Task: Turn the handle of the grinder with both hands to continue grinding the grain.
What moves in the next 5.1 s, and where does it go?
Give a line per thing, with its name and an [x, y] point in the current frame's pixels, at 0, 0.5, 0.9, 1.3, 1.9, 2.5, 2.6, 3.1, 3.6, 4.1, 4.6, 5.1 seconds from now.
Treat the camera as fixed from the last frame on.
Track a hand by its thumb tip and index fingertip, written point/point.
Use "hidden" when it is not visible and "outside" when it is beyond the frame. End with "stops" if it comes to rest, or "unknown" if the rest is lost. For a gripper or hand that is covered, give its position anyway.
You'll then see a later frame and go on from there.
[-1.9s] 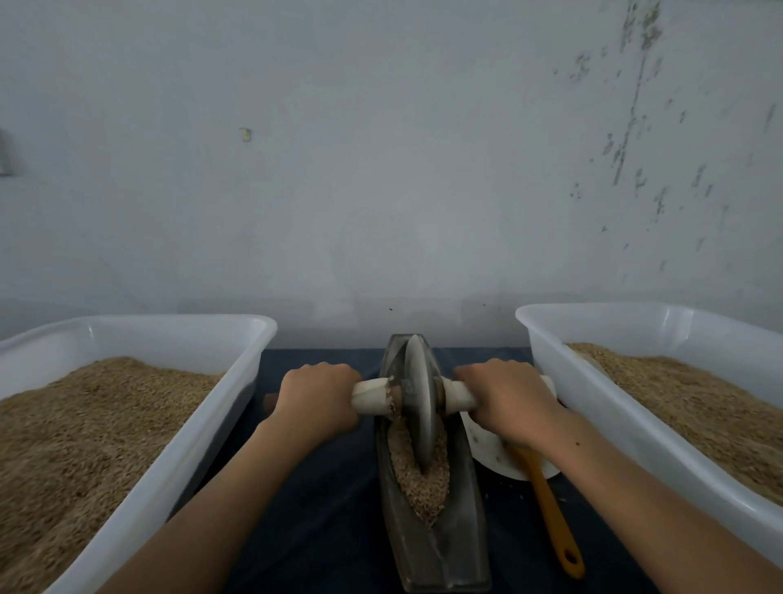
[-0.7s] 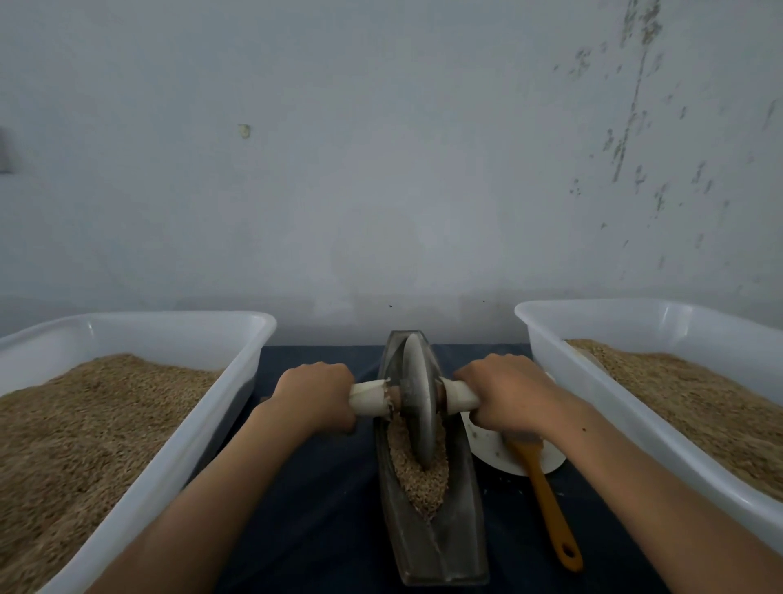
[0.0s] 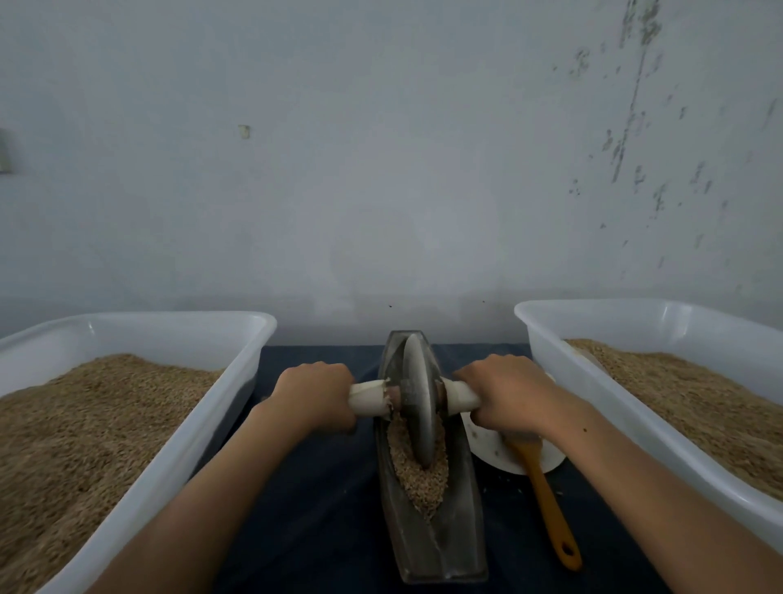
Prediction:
left hand: [352, 418]/[349, 392] [352, 407]/[347, 386] [354, 403]/[348, 385] [351, 418]/[345, 390] [352, 397]/[346, 382] [355, 373]/[351, 364] [354, 383]/[350, 369] [354, 389]/[350, 376] [350, 418]/[344, 392] [357, 379]/[353, 369] [355, 405]/[349, 386] [351, 412]/[346, 390]
right hand: [473, 403]/[458, 397] [466, 391]/[462, 385] [463, 382]/[459, 378] [472, 398]/[463, 394] [463, 386]/[455, 377] [463, 382]/[457, 378] [464, 385]/[458, 381] [467, 388]/[458, 381] [471, 405]/[460, 394] [464, 387]/[458, 379] [466, 395]/[455, 390] [466, 397]/[456, 390]

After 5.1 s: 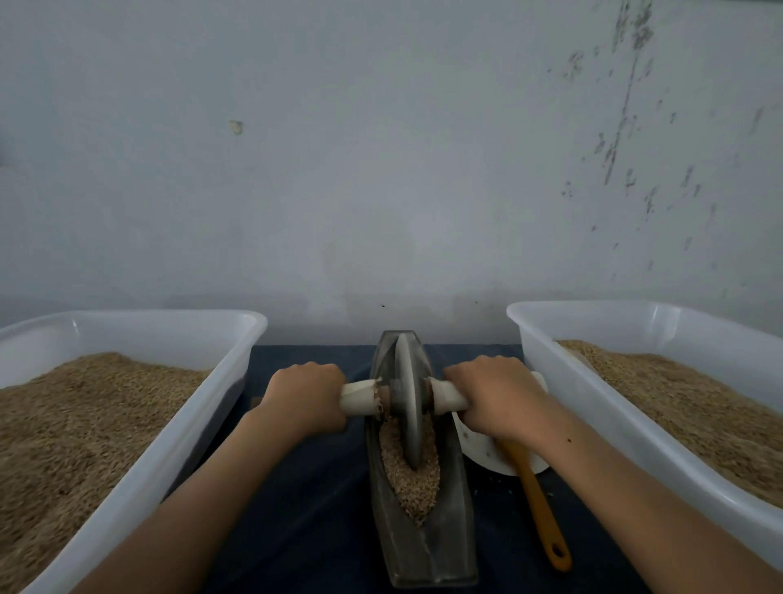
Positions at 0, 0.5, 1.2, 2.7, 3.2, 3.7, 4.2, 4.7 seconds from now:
left hand: [343, 412]/[338, 391] [350, 371]/[346, 364] [351, 386]/[346, 372] [343, 414]/[340, 389] [346, 384]/[343, 372] [349, 394]/[345, 377] [342, 415]/[338, 390] [352, 372]/[346, 365]
right hand: [458, 398]/[448, 390] [446, 381]/[443, 371] [452, 384]/[448, 379] [460, 411]/[448, 402] [450, 389]/[450, 385] [455, 396]/[445, 386] [462, 407]/[450, 399] [448, 382]/[444, 372]

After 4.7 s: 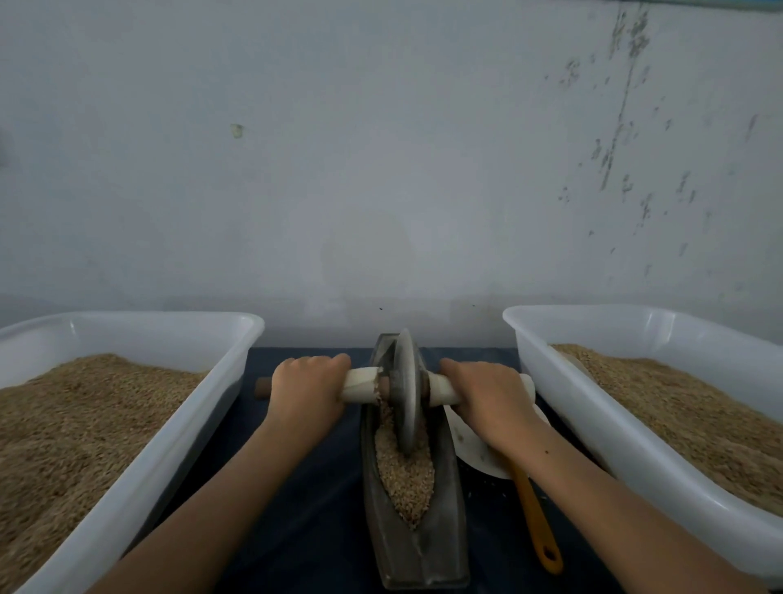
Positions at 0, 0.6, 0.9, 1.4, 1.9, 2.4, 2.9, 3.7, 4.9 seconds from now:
metal grinding wheel with white-wrapped axle handles: [406, 388] [407, 400] [406, 387] [409, 404] [405, 392] [408, 399] stops
left hand: [348, 375]/[342, 368] [342, 404]/[338, 383] [349, 378]/[345, 367] [339, 423]/[335, 392] [349, 388]/[343, 373] [342, 407]/[338, 387] [341, 411]/[336, 387] [343, 402]/[340, 384] [341, 415]/[336, 391]
right hand: [443, 385]/[439, 375] [454, 404]/[437, 396] [445, 382]/[444, 377] [458, 414]/[438, 402] [449, 390]/[444, 384] [453, 405]/[442, 399] [455, 406]/[444, 398] [453, 398]/[447, 393] [454, 404]/[441, 398]

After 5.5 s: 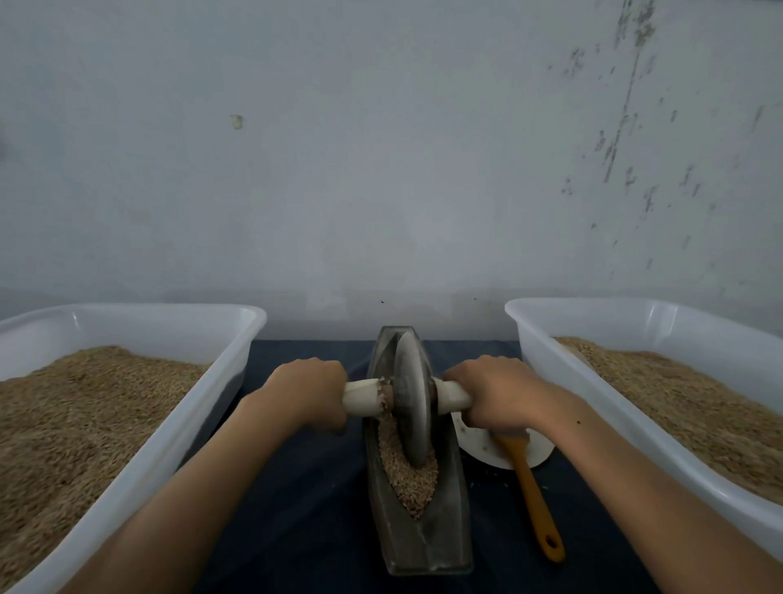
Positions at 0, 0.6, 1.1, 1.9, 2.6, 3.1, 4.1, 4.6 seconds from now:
left hand: [341, 419]/[338, 389] [339, 393]/[339, 377] [344, 380]/[342, 367] [347, 381]/[343, 367] [342, 407]/[337, 383] [338, 411]/[335, 382] [337, 415]/[335, 387] [345, 379]/[343, 364]
right hand: [463, 411]/[445, 400] [453, 383]/[446, 376] [449, 385]/[444, 380] [448, 385]/[445, 381] [457, 401]/[446, 395] [453, 393]/[444, 386] [460, 402]/[445, 393] [448, 380]/[447, 374]

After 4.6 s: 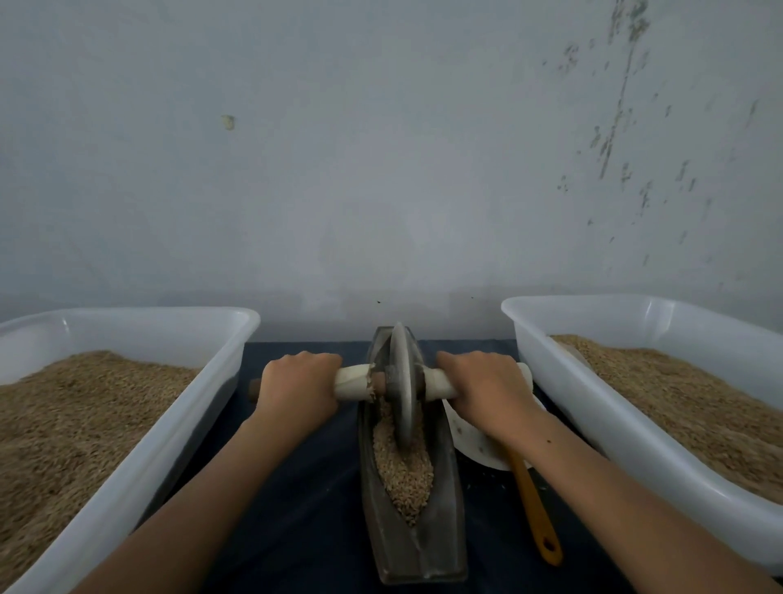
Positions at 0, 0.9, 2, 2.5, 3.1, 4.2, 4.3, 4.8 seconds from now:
left hand: [339, 381]/[337, 366] [339, 386]/[333, 371] [335, 415]/[328, 387] [342, 381]/[338, 367] [342, 391]/[336, 375] [340, 388]/[336, 372] [338, 407]/[332, 382] [344, 377]/[341, 366]
right hand: [443, 380]/[443, 374] [445, 385]/[442, 378] [454, 406]/[438, 397] [444, 378]/[438, 371] [446, 385]/[440, 380] [448, 384]/[445, 379] [453, 394]/[443, 389] [447, 378]/[443, 374]

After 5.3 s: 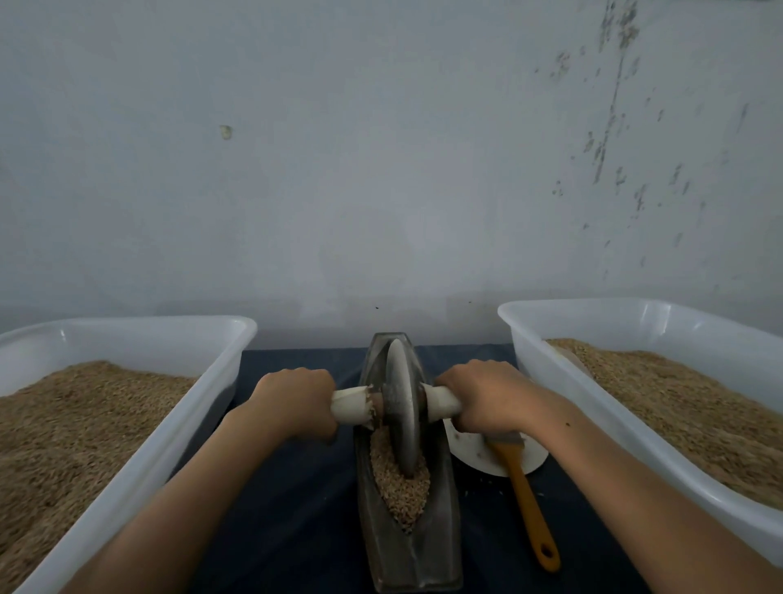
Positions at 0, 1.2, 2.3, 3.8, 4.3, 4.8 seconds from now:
left hand: [333, 427]/[329, 396] [338, 390]/[335, 377] [334, 431]/[325, 397] [337, 415]/[329, 391] [338, 390]/[337, 376] [335, 428]/[327, 396]
right hand: [456, 416]/[439, 405] [444, 388]/[441, 382] [453, 414]/[438, 405] [446, 404]/[438, 397] [443, 388]/[439, 386] [453, 415]/[443, 407]

